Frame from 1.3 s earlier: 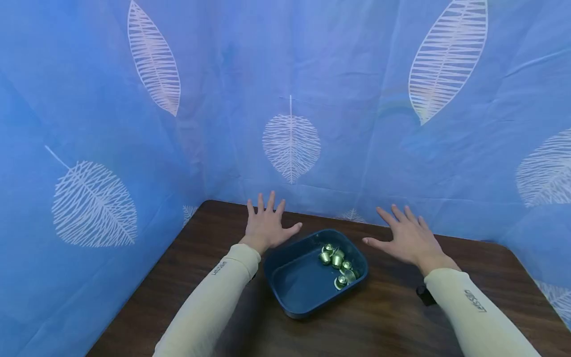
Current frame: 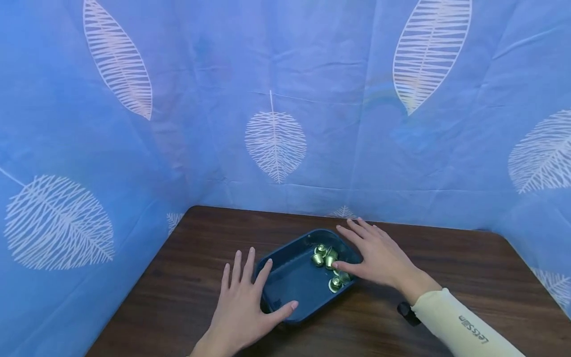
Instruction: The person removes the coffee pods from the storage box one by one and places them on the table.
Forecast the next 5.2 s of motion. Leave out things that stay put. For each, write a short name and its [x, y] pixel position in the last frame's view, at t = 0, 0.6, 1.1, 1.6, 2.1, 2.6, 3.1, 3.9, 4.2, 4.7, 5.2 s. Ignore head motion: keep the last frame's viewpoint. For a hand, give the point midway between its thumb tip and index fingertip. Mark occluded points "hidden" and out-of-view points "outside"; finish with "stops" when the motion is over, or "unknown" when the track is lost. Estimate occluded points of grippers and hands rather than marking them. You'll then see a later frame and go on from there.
right hand: [342, 245] [332, 251] [329, 255] [330, 261] [330, 265] [331, 265] [329, 268] stops

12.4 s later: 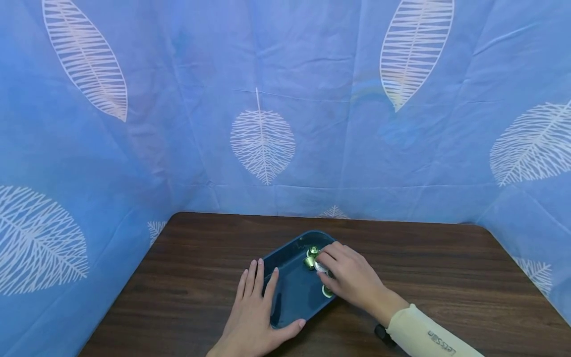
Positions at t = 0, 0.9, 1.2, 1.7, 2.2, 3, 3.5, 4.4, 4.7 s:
green coffee pod with silver lid: [321, 268] [376, 256] [389, 261] [404, 271] [408, 277] stops
right hand: [324, 268] [379, 263] [396, 269] [403, 278] [410, 283] [410, 282] [413, 284] [354, 244] [331, 254]

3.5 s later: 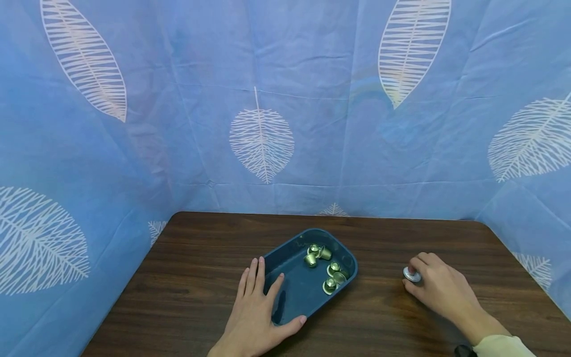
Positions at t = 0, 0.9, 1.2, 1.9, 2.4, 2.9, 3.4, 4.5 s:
right hand: [414, 280] [353, 241] [331, 252] [315, 264] [315, 266] [316, 271] [321, 275] [324, 272]

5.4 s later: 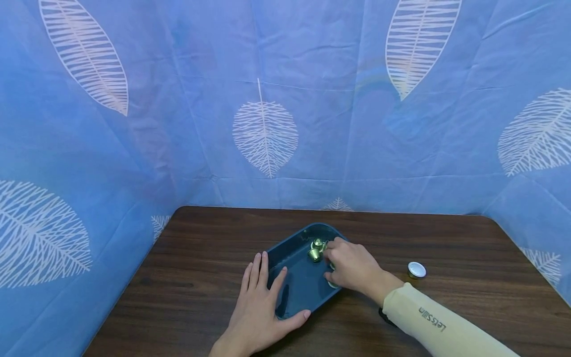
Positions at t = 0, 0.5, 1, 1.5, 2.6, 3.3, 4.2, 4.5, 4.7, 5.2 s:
green coffee pod with silver lid: [332, 285] [332, 285] hidden hidden hidden [333, 271] [330, 259] [327, 261] [325, 262] [319, 270]

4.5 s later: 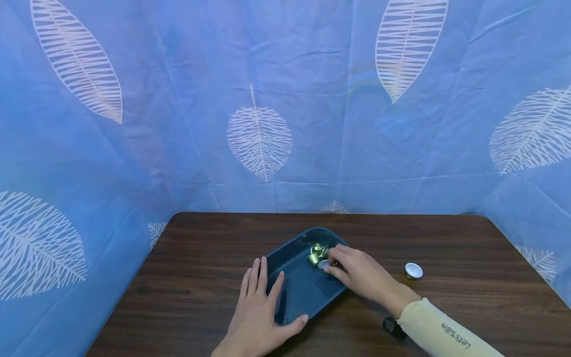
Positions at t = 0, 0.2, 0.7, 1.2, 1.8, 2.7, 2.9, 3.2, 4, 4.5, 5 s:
green coffee pod with silver lid: [324, 264] [322, 265] [316, 273] [324, 295] hidden hidden hidden hidden hidden hidden hidden
right hand: [333, 270] [332, 273] [331, 274] [326, 274] [326, 289] [333, 292] [331, 289] [332, 282] [337, 280] [335, 276] [331, 272]

